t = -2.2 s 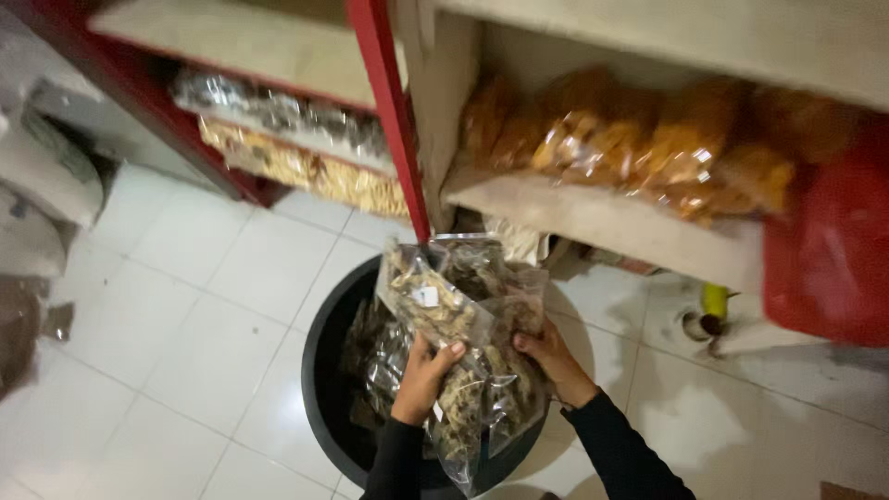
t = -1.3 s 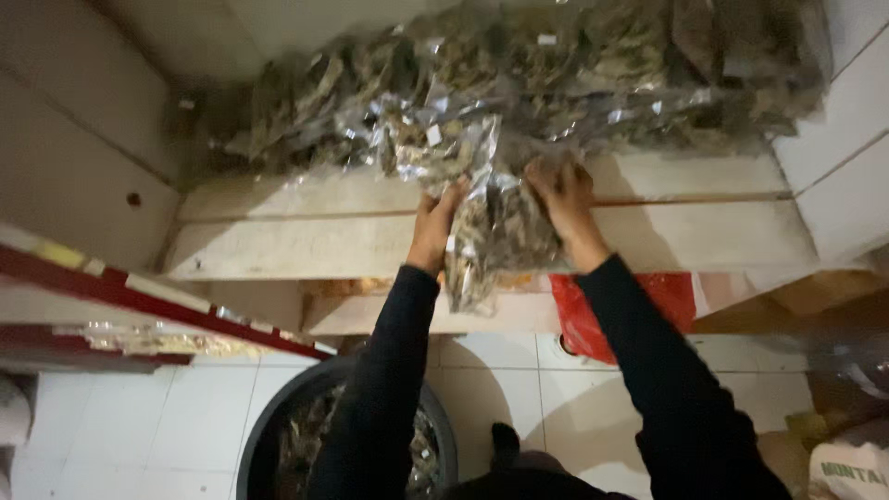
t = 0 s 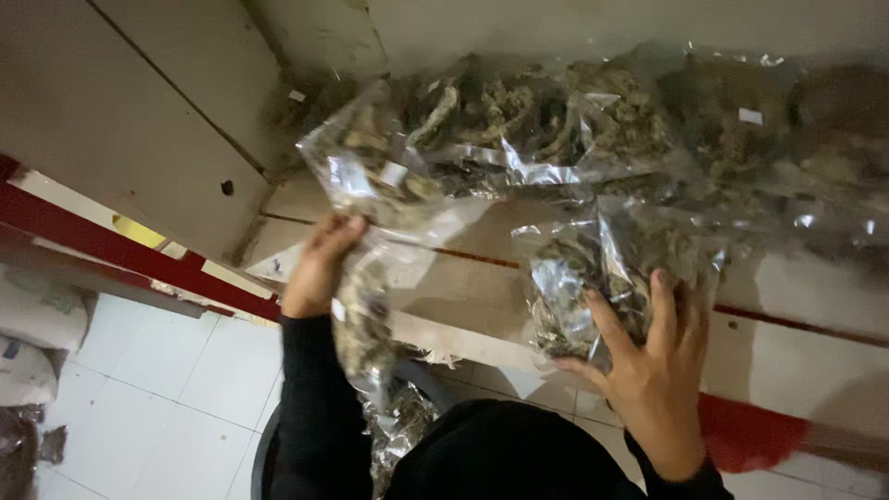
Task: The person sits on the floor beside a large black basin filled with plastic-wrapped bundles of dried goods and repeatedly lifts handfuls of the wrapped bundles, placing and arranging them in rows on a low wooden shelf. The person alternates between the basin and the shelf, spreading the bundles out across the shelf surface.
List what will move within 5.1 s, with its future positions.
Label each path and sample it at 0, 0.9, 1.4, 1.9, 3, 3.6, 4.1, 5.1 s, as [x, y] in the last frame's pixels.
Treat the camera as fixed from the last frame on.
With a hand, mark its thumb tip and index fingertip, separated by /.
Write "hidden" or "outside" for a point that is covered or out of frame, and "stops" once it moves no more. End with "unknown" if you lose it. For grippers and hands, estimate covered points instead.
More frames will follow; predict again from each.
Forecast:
clear bag of dried goods: [372, 164] [353, 79] [335, 87] [337, 95] [337, 106] stops
clear bag of dried goods: [361, 319] [393, 125] hidden hidden [426, 87] [417, 105] stops
clear bag of dried goods: [567, 292] [564, 290] [564, 280] [553, 287] [446, 240] [417, 220] [502, 92] [498, 107]
clear bag of dried goods: hidden hidden hidden hidden hidden [587, 317] [593, 331] [676, 111]
clear bag of dried goods: [660, 271] [656, 269] [643, 263] [642, 258] [675, 280] stops
left hand: [354, 224]/[359, 207] [341, 36]/[329, 17] [391, 197]/[393, 133] [391, 185]/[369, 121] [489, 289]/[484, 260] [424, 279]/[419, 293] [485, 152]/[478, 114] [585, 192]/[600, 156]
right hand: [561, 368]/[592, 296] [566, 370]/[594, 300] [561, 362]/[588, 295] [596, 333]/[604, 288] [391, 161]/[398, 93] [588, 354]/[560, 264] [562, 379]/[534, 332] [692, 165]/[655, 136]

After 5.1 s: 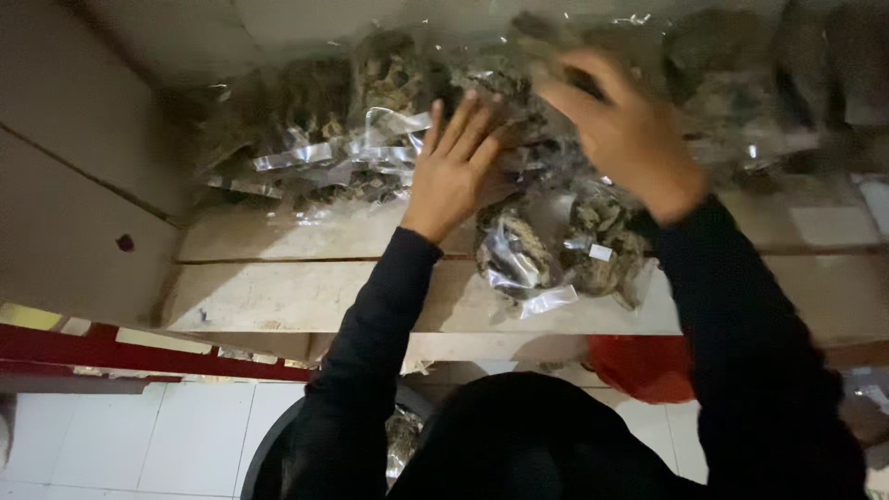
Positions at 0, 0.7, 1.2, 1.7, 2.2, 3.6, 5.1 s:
clear bag of dried goods: [558, 62] [536, 73] [536, 73] [536, 73] [536, 73] hidden hidden
clear bag of dried goods: [518, 253] [509, 251] [628, 76] [614, 56] [624, 37] hidden hidden
clear bag of dried goods: [604, 243] [606, 249] [617, 251] [705, 77] [741, 60] hidden hidden
left hand: [501, 162]/[505, 124] [485, 294]/[505, 274] [608, 104]/[627, 77] [605, 137]/[595, 94] [505, 280]/[492, 268] outside [383, 489]/[367, 491]
right hand: [590, 116]/[550, 94] [585, 328]/[577, 278] [622, 309]/[628, 294] [719, 114]/[734, 69] [727, 140]/[780, 99] [413, 441]/[411, 425] [345, 456]/[352, 430]

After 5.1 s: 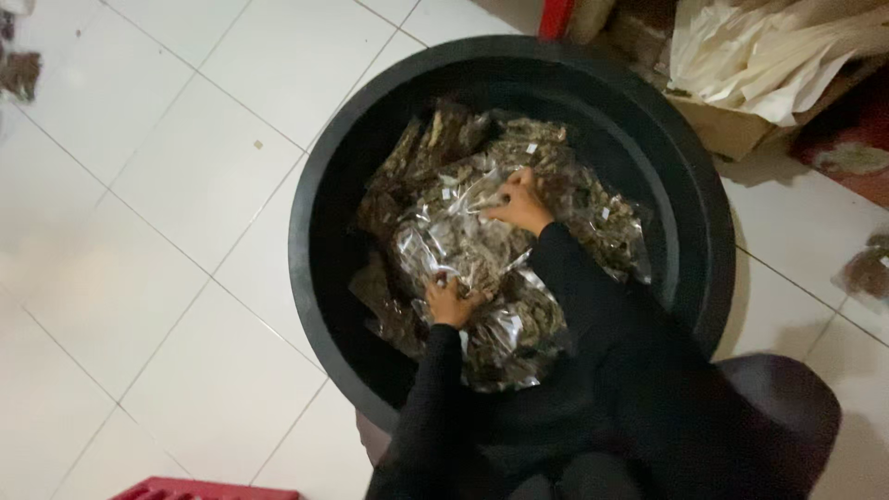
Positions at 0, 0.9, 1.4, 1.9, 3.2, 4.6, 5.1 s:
bunch of clear bags of dried goods: [465, 236] [468, 236] [475, 272] [470, 289] [498, 305] [535, 293] [531, 279]
left hand: [485, 289]/[461, 277] [447, 283]/[399, 259] [454, 247]/[425, 249] [451, 255]/[407, 267] [491, 309]/[470, 281] [499, 315]/[471, 278] [516, 249]/[475, 232]
right hand: [477, 212]/[500, 187] [493, 243]/[516, 180] [481, 295]/[508, 253] [463, 344]/[481, 322] [500, 260]/[495, 261] [568, 294]/[600, 243] [572, 267]/[619, 254]

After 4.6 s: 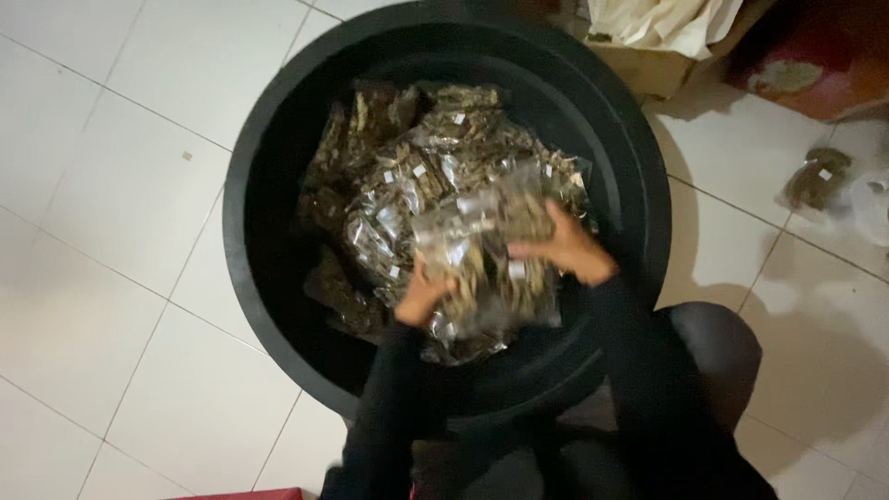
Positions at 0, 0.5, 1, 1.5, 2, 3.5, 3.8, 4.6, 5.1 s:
bunch of clear bags of dried goods: [486, 257] [484, 243] [484, 268] [485, 246] [522, 165] hidden hidden hidden hidden
left hand: [456, 283]/[428, 252] [463, 217]/[425, 205] [466, 253]/[461, 242] [421, 233]/[451, 229] [452, 160]/[489, 157] unknown
right hand: [512, 253]/[540, 197] [519, 225]/[565, 203] [499, 250]/[505, 241] [492, 221]/[493, 224] [583, 144]/[574, 116] unknown

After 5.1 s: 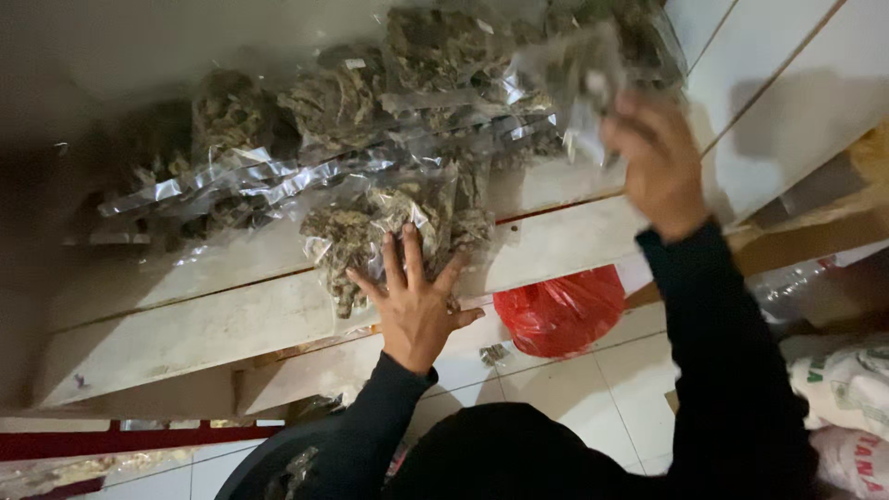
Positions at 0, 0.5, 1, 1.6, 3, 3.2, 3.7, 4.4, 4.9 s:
bunch of clear bags of dried goods: [392, 236] [394, 232] [391, 243] [386, 238] [383, 237] [384, 235] [378, 241] [372, 235] [371, 246]
clear bag of dried goods: [576, 90] [649, 37] [638, 74] hidden hidden hidden hidden hidden hidden
clear bag of dried goods: hidden hidden [473, 185] [622, 42] hidden hidden hidden hidden hidden
clear bag of dried goods: hidden hidden hidden [474, 220] [474, 220] [474, 220] [468, 212] [563, 56] hidden
left hand: [478, 314]/[459, 254] [481, 313]/[462, 250] [482, 313]/[455, 255] [475, 298]/[442, 241] [471, 293]/[439, 233] [470, 288]/[430, 237] [459, 298]/[428, 239] [441, 284]/[409, 238] [368, 278]/[300, 240]
right hand: [616, 137]/[609, 131] [678, 55]/[682, 18] [452, 182]/[466, 141] [607, 40]/[644, 55] [509, 34]/[517, 49] [505, 93]/[519, 56] [496, 239]/[475, 221] [492, 146]/[497, 77] [429, 295]/[404, 257]

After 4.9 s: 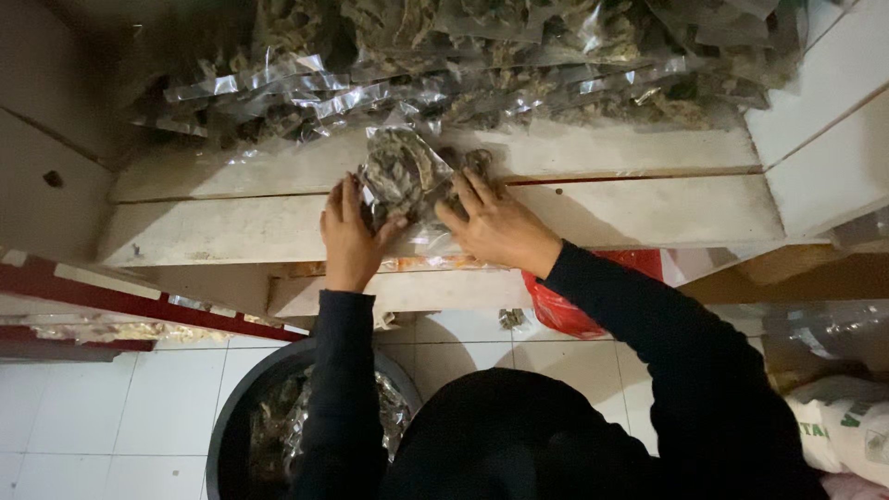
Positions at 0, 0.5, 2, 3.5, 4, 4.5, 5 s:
bunch of clear bags of dried goods: [414, 187] [392, 185] [376, 189] hidden hidden hidden hidden
clear bag of dried goods: [465, 187] [478, 149] hidden hidden hidden hidden hidden
clear bag of dried goods: [396, 174] [323, 153] hidden hidden hidden hidden hidden
left hand: [404, 219]/[345, 168] [353, 194]/[299, 166] [354, 233]/[334, 206] [387, 465]/[374, 463] [386, 494]/[380, 491] outside [317, 490]/[300, 486]
right hand: [461, 248]/[444, 205] [528, 190]/[523, 181] [397, 264]/[366, 226] [483, 410]/[484, 403] [515, 460]/[527, 455] outside [413, 430]/[414, 417]

